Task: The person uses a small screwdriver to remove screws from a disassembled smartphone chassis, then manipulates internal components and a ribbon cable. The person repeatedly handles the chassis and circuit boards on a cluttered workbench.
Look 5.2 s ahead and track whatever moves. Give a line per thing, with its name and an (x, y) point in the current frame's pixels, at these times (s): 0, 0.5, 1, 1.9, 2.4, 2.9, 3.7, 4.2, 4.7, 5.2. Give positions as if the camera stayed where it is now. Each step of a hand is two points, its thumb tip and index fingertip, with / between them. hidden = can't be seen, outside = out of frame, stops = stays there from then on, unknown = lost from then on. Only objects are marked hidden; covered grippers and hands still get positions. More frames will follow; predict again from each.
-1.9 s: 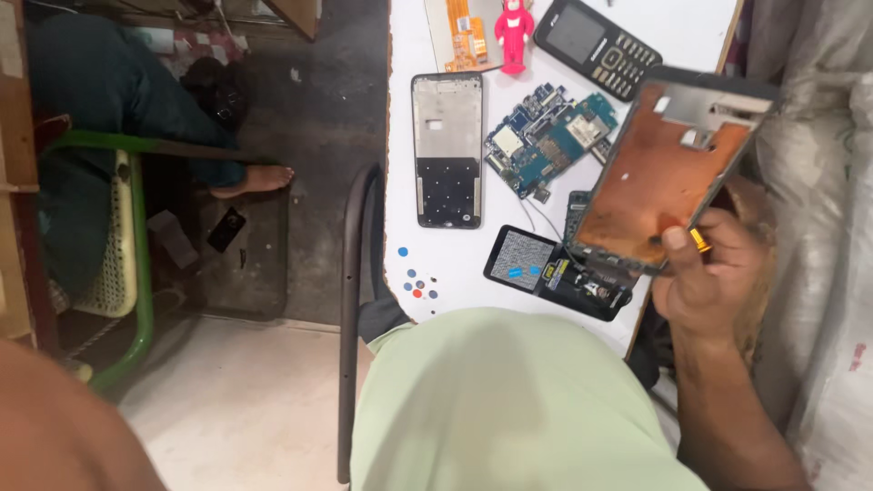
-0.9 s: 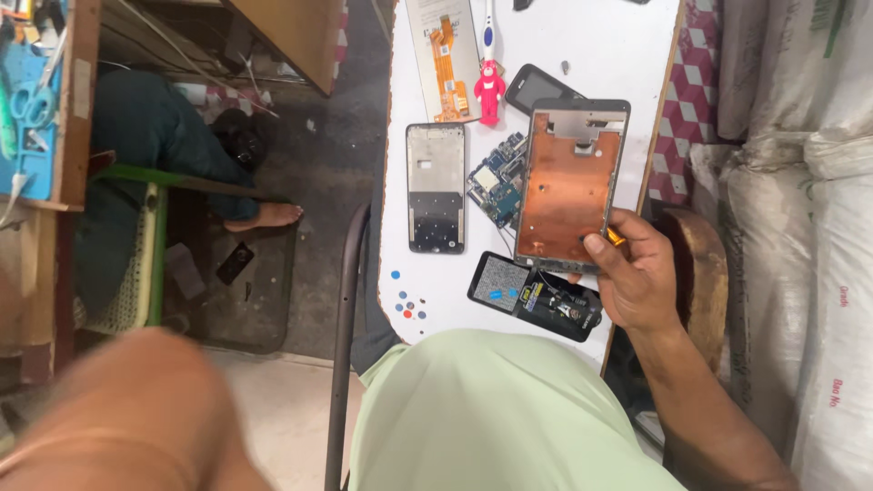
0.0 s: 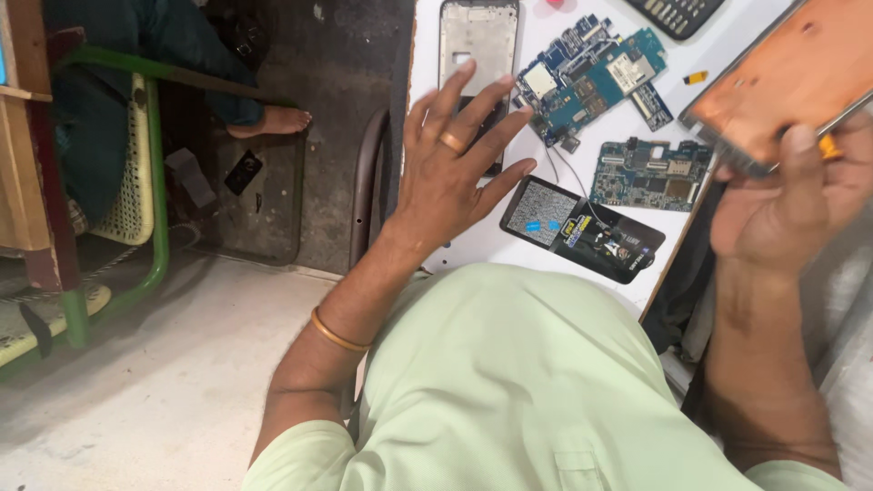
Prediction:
copper-lined phone chassis: (798, 79) (754, 79) (699, 86) (704, 85) (702, 84) (702, 100) (614, 130) (613, 131) (612, 131) (607, 137)
small orange screwdriver: (827, 146) (790, 146) (725, 168) (727, 164) (727, 163) (738, 172) (671, 193) (669, 193) stops
large blue circuit board with silver slots: (587, 82) (586, 62) (533, 98) stops
left hand: (532, 167)/(528, 116) (533, 123)/(551, 86) (485, 167)/(454, 101) (497, 146)/(438, 59) unknown
right hand: (785, 129)/(778, 128) (759, 134)/(759, 130) (691, 163)/(708, 149) (692, 160)/(709, 141) (686, 152)/(698, 144) (703, 170)/(709, 155) (641, 201)/(638, 182) (637, 195)/(633, 176) stops

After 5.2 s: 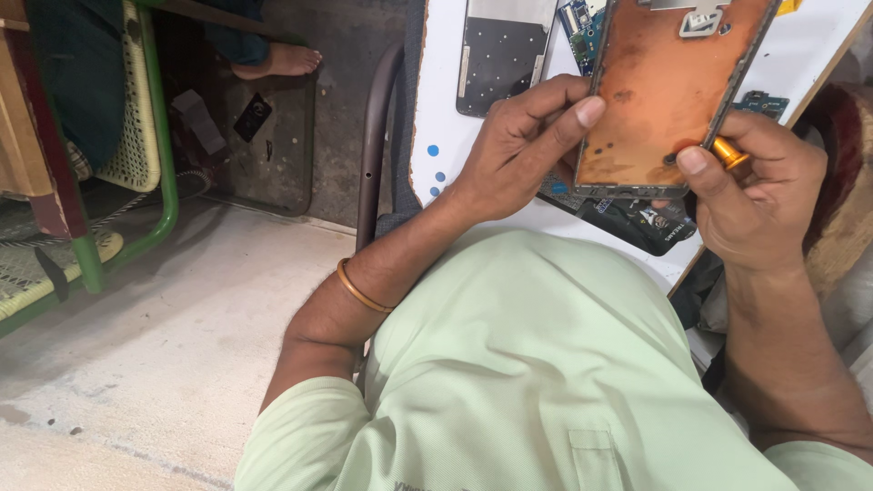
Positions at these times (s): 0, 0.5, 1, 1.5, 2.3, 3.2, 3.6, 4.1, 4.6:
copper-lined phone chassis: (666, 82) (655, 85) (618, 106) (619, 127) (628, 148) (635, 147) (641, 150) (632, 155) (634, 154)
small orange screwdriver: (727, 154) (725, 155) (701, 161) (787, 151) (737, 154) (737, 159) (739, 162) (736, 142) (716, 142)
left hand: (586, 109)/(611, 116) (577, 100)/(600, 123) (569, 83)/(574, 105) (589, 95)/(590, 110) (624, 119)/(628, 69) (623, 113)/(626, 64) (625, 126)/(626, 77) (627, 139)/(628, 78) (628, 140)/(629, 77)
right hand: (692, 158)/(683, 130) (688, 156)/(679, 132) (676, 164)/(671, 133) outside/(810, 154) (728, 153)/(730, 138) (732, 155)/(732, 149) (728, 161)/(738, 151) (734, 144)/(736, 134) (713, 145)/(717, 131)

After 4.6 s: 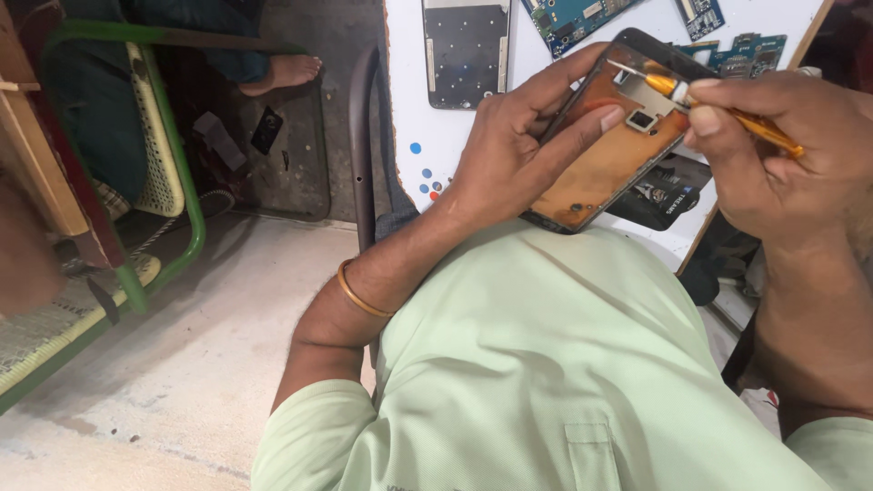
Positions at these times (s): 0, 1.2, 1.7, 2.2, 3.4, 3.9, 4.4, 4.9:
small orange screwdriver: (709, 108) (722, 109) (718, 95) (716, 89) (707, 95) (686, 117) (695, 113) (696, 115)
left hand: (608, 118)/(603, 50) (607, 113)/(598, 51) (598, 119)/(597, 46) (603, 118)/(599, 52) (595, 120)/(587, 43) (606, 128)/(583, 36) (606, 141)/(584, 55) (597, 123)/(583, 53)
right hand: (706, 111)/(710, 95) (718, 118)/(731, 102) (709, 100)/(722, 85) (710, 94)/(718, 80) (695, 104)/(698, 78) (674, 122)/(671, 89) (693, 120)/(692, 93) (696, 107)/(695, 78)

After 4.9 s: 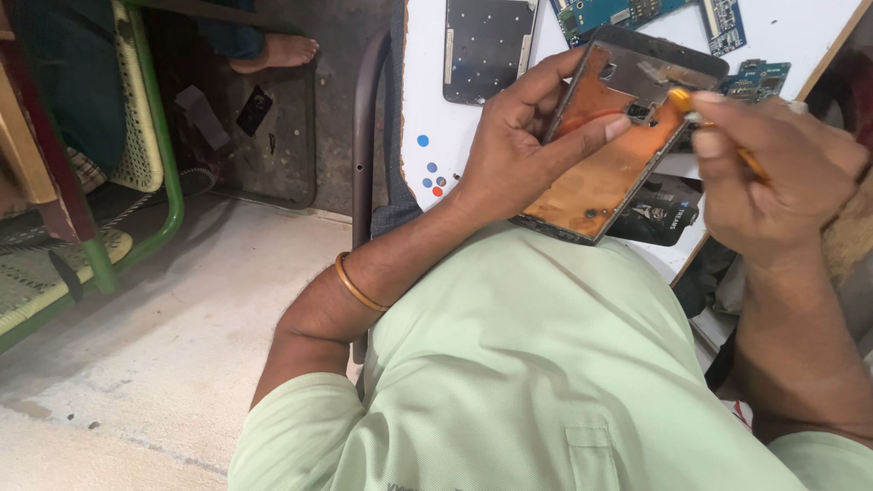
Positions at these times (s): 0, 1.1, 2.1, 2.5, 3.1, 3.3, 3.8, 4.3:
copper-lined phone chassis: (619, 136) (625, 145) (627, 150) (637, 140) (616, 151) (618, 147) (658, 142) (688, 123)
small orange screwdriver: (709, 130) (723, 112) (721, 98) (742, 72) (706, 127) (717, 112) (860, 88) (773, 66)
left hand: (613, 130)/(604, 60) (593, 110)/(610, 87) (581, 100)/(608, 79) (594, 100)/(608, 44) (584, 94)/(596, 101) (578, 96)/(599, 91) (624, 117)/(647, 42) (646, 163)/(678, 65)
right hand: (709, 122)/(712, 94) (665, 177)/(706, 157) (676, 151)/(699, 146) (700, 121)/(716, 117) (649, 177)/(696, 171) (664, 167)/(705, 159) (728, 109)/(786, 76) (688, 126)/(705, 102)

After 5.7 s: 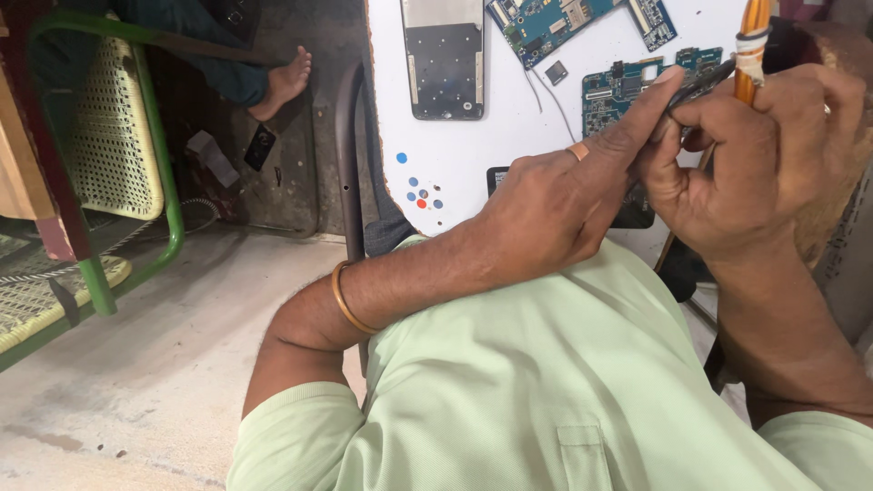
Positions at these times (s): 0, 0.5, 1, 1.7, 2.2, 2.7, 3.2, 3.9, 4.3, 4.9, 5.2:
copper-lined phone chassis: (675, 116) (670, 110) (595, 132) (579, 150) (573, 156) (576, 151) (571, 164) (577, 148) stops
small orange screwdriver: (750, 52) (731, 45) (774, 54) (657, 123) (656, 130) (665, 128) (658, 144) (678, 120) (654, 129) stops
left hand: (608, 175)/(645, 79) (613, 161)/(648, 67) (564, 93)/(571, 29) (571, 110)/(582, 70) (570, 110)/(584, 81) (564, 119)/(576, 76) (568, 131)/(583, 101) (558, 118)/(572, 79) (569, 121)/(579, 83) (547, 103)/(569, 79) (560, 112)/(576, 83)
right hand: (662, 127)/(702, 111) (651, 123)/(695, 106) (747, 99)/(727, 99) (654, 135)/(657, 109) (645, 133)/(651, 106) (653, 128)/(660, 104) (641, 143)/(644, 118) (664, 120)/(663, 95) (649, 132)/(650, 107) (648, 137)/(646, 110) (641, 135)/(647, 114)

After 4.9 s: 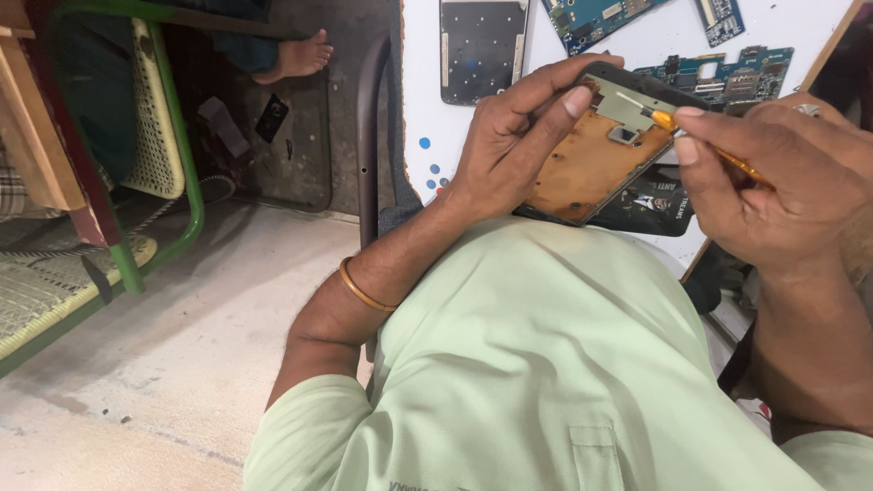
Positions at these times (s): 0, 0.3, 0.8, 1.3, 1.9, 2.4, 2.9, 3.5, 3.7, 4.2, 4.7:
copper-lined phone chassis: (607, 147) (610, 150) (611, 160) (613, 158) (614, 158) (618, 158) (604, 148) (620, 92) (612, 90) (615, 74) (634, 78)
small orange screwdriver: (693, 138) (689, 138) (692, 146) (694, 148) (708, 146) (710, 148) (679, 131) (732, 105) (727, 103) (734, 114) (734, 117)
left hand: (576, 101)/(602, 75) (591, 111)/(610, 79) (598, 121)/(621, 89) (603, 127)/(625, 91) (602, 118)/(626, 83) (593, 122)/(629, 81) (587, 112)/(597, 73) (524, 40)/(551, 36) (513, 41)/(541, 29) (509, 42)/(533, 14) (549, 58)/(555, 7)
right hand: (684, 141)/(684, 113) (677, 139)/(685, 117) (684, 149)/(690, 124) (682, 153)/(689, 124) (693, 149)/(696, 118) (691, 150)/(695, 120) (674, 130)/(682, 105) (699, 116)/(705, 93) (696, 117)/(700, 93) (704, 110)/(702, 94) (696, 117)/(701, 112)

